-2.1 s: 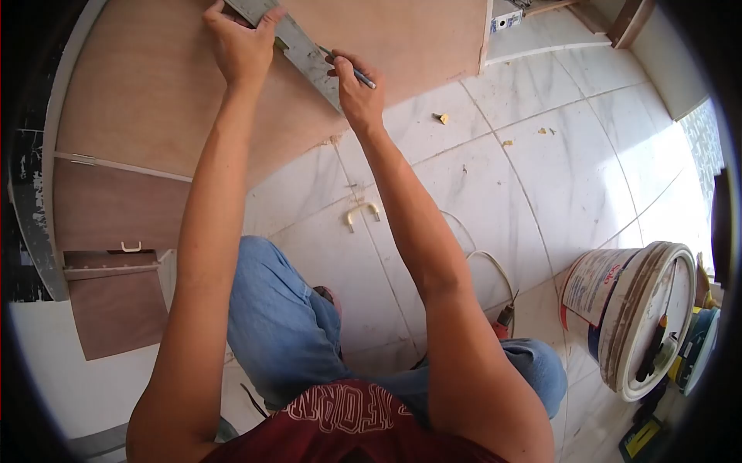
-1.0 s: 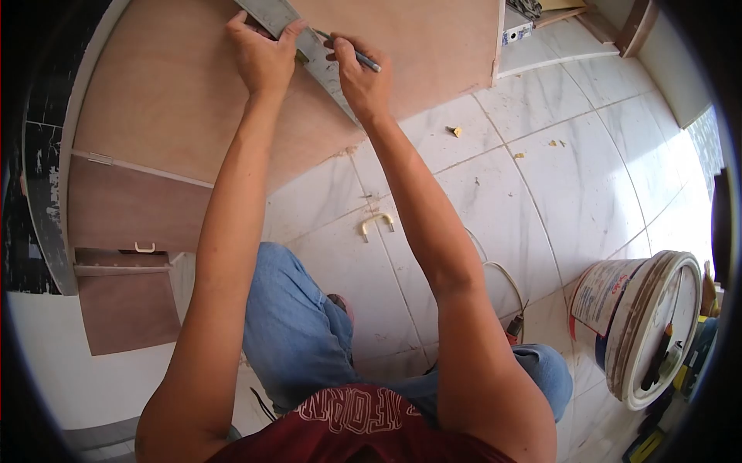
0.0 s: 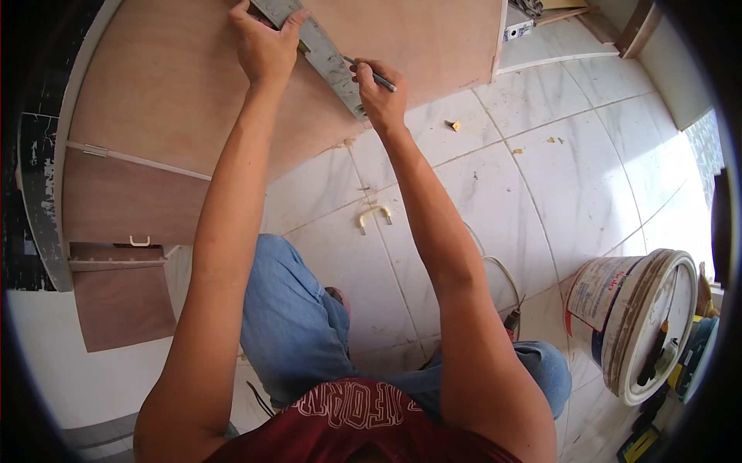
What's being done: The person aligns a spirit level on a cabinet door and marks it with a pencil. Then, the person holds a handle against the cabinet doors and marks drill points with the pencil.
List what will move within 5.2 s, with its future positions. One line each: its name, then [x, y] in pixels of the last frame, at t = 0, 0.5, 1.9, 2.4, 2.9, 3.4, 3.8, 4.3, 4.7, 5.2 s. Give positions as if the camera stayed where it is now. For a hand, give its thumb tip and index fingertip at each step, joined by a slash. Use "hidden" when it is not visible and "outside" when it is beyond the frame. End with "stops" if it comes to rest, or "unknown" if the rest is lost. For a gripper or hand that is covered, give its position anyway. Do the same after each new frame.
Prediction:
silver spirit level: [304, 30] [296, 23] [271, 3] [231, 39] [241, 43] [235, 39] [232, 39] [273, 87] [284, 113] [300, 121]
blue-grey pencil: [372, 75] [361, 73] [376, 106] [337, 126] [350, 126] [345, 121] [343, 121] [327, 143] [350, 176] [337, 167]
tan plywood cabinet door: [180, 87] [180, 87] [180, 87] [172, 107] [167, 110] [168, 107] [166, 107] [175, 129] [179, 123] [240, 133]
pinkish plywood cabinet door: [423, 41] [423, 41] [423, 41] [379, 1] [412, 119] stops
left hand: [315, 12]/[249, 7] [315, 12]/[251, 5] [285, 23]/[231, 16] [224, 56]/[196, 50] [229, 53]/[205, 51] [238, 44]/[195, 45] [243, 43]/[190, 47] [233, 42]/[189, 47] [240, 43]/[194, 41] [238, 39]/[186, 34]
right hand: [362, 65]/[357, 64] [353, 63]/[350, 60] [319, 92]/[343, 75] [283, 118]/[304, 98] [293, 118]/[313, 91] [292, 117]/[312, 90] [291, 115]/[311, 87] [317, 148]/[328, 141] [339, 149]/[337, 145] [343, 131]/[337, 130]

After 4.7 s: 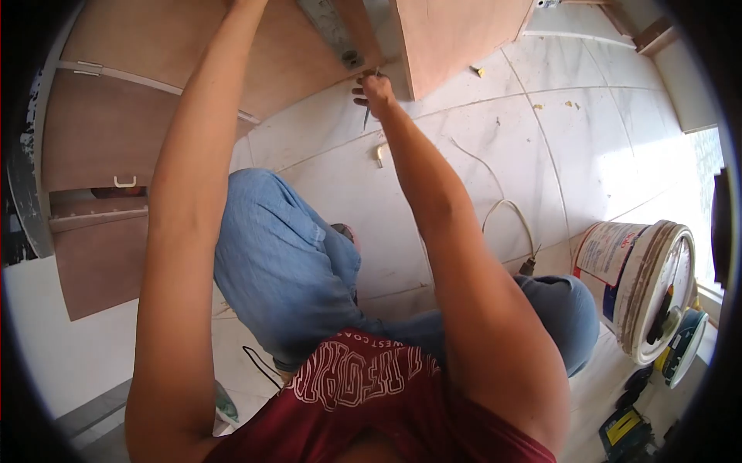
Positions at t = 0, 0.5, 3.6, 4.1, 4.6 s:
silver spirit level: [322, 21] [337, 32] hidden hidden [326, 22]
blue-grey pencil: [369, 106] [355, 97] hidden hidden [387, 71]
tan plywood cabinet door: [185, 41] [254, 54] hidden outside outside
right hand: [361, 77]/[357, 75] [367, 61]/[359, 59] unknown

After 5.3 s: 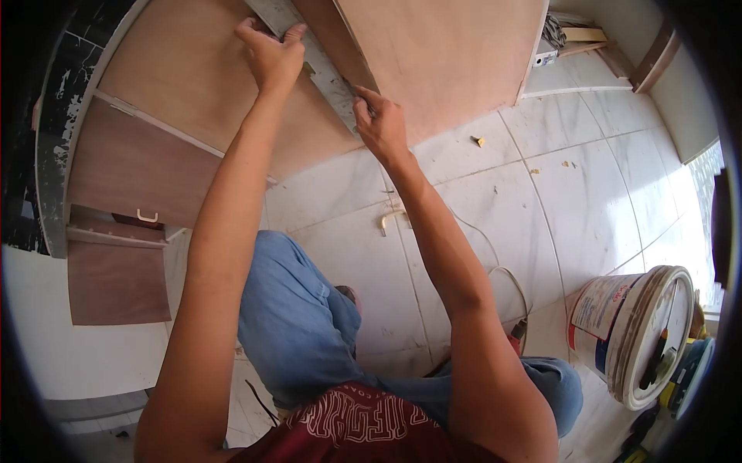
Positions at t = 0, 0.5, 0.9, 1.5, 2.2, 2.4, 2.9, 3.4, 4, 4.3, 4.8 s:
silver spirit level: [307, 49] [304, 44] [303, 47] [310, 51] [318, 62] [321, 68] [316, 59] [309, 51] [307, 46] [303, 42] [314, 56]
blue-grey pencil: [365, 102] [358, 93] [346, 62] [342, 62] [346, 62] [363, 91] [365, 99] [361, 97] [358, 95] [359, 84] [397, 69]
left hand: [304, 25]/[258, 22] [303, 24]/[257, 21] [302, 25]/[258, 20] [303, 25]/[256, 21] [296, 27]/[249, 20] [295, 27]/[248, 21] [294, 27]/[248, 21] [296, 24]/[253, 21] [304, 25]/[257, 22] [304, 25]/[255, 21] [321, 33]/[272, 23]
right hand: [360, 99]/[357, 90] [354, 89]/[351, 85] [335, 53]/[333, 51] [343, 66]/[338, 52] [344, 65]/[341, 52] [357, 90]/[353, 77] [364, 101]/[360, 89] [360, 102]/[355, 92] [354, 95]/[351, 87] [357, 83]/[353, 79] [458, 47]/[420, 70]

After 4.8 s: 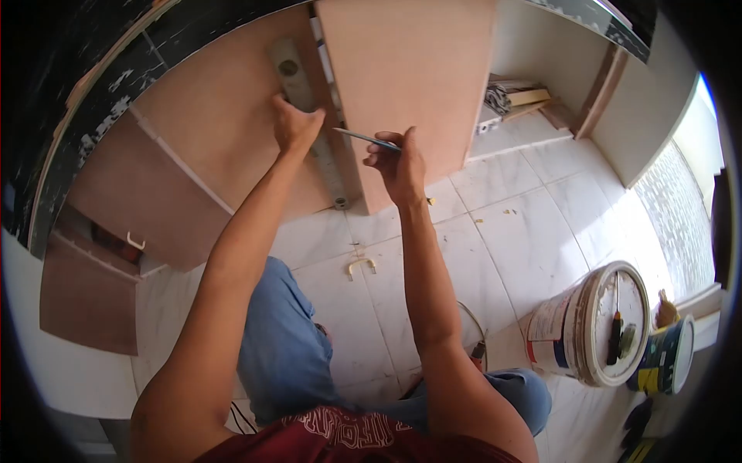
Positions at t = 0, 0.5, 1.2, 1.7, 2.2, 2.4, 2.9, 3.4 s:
silver spirit level: [311, 125] [321, 137] [649, 264] [640, 328] stops
blue-grey pencil: [371, 140] [393, 150] hidden hidden hidden [478, 104] [447, 44] [500, 71]
cream U-shaped handle: [361, 263] [361, 263] [361, 263] [361, 263] [362, 254] [381, 231] outside outside
tan plywood cabinet door: [226, 122] [226, 122] [286, 162] [216, 136] stops
small metal screw: hidden hidden hidden hidden hidden hidden outside [460, 10]
left hand: [319, 108]/[285, 94] [288, 107]/[299, 71] [341, 232]/[362, 195] [321, 233]/[327, 217] [362, 265]/[363, 259] [367, 231]/[376, 221] outside outside
right hand: [410, 126]/[386, 141] [370, 167]/[378, 133] [659, 156]/[666, 158] [640, 305]/[652, 298] [600, 188]/[588, 168] [469, 102]/[470, 106] outside/[394, 24] [475, 1]/[458, 33]

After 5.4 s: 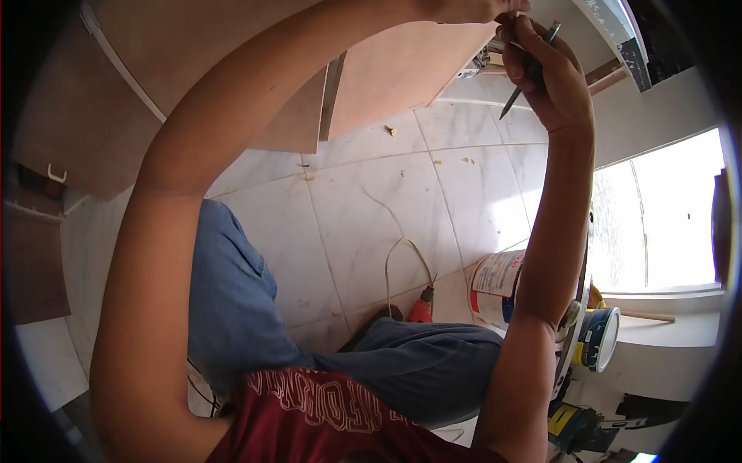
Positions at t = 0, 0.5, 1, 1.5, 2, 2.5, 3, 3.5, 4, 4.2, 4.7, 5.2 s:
blue-grey pencil: [530, 72] hidden hidden hidden [414, 72] [421, 75] [454, 41] [456, 47] [456, 52] [450, 59] [439, 57] [431, 55]
cream U-shaped handle: [506, 16] hidden hidden hidden outside outside outside outside outside outside outside [558, 4]

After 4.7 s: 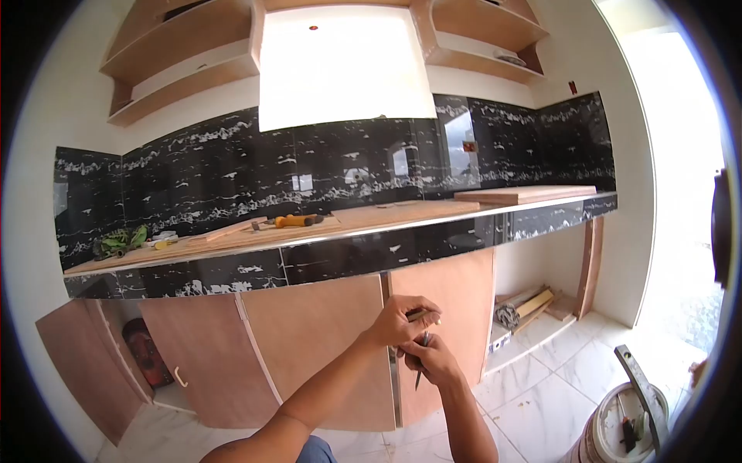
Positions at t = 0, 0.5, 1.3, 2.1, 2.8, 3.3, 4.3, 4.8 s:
blue-grey pencil: [422, 360] [423, 359] [418, 346] hidden hidden [421, 399] [388, 335] [390, 338]
cream U-shaped handle: [424, 316] [431, 322] [431, 328] [395, 341] [386, 319] [388, 317] [365, 332] [368, 343]
pinkish plywood cabinet door: [452, 313] [452, 313] [452, 313] [452, 313] [431, 316] [438, 310] [429, 331] [437, 341]
left hand: [437, 318]/[437, 314] [438, 319]/[437, 317] [438, 327]/[436, 325] [399, 342]/[407, 330] [388, 327]/[391, 315] [388, 322]/[389, 315] [372, 323]/[377, 322] [368, 344]/[369, 341]
right hand: [403, 342]/[400, 347] [401, 346]/[400, 349] [403, 350]/[403, 344] outside outside [416, 403]/[413, 400] [385, 337]/[385, 337] [385, 339]/[383, 339]

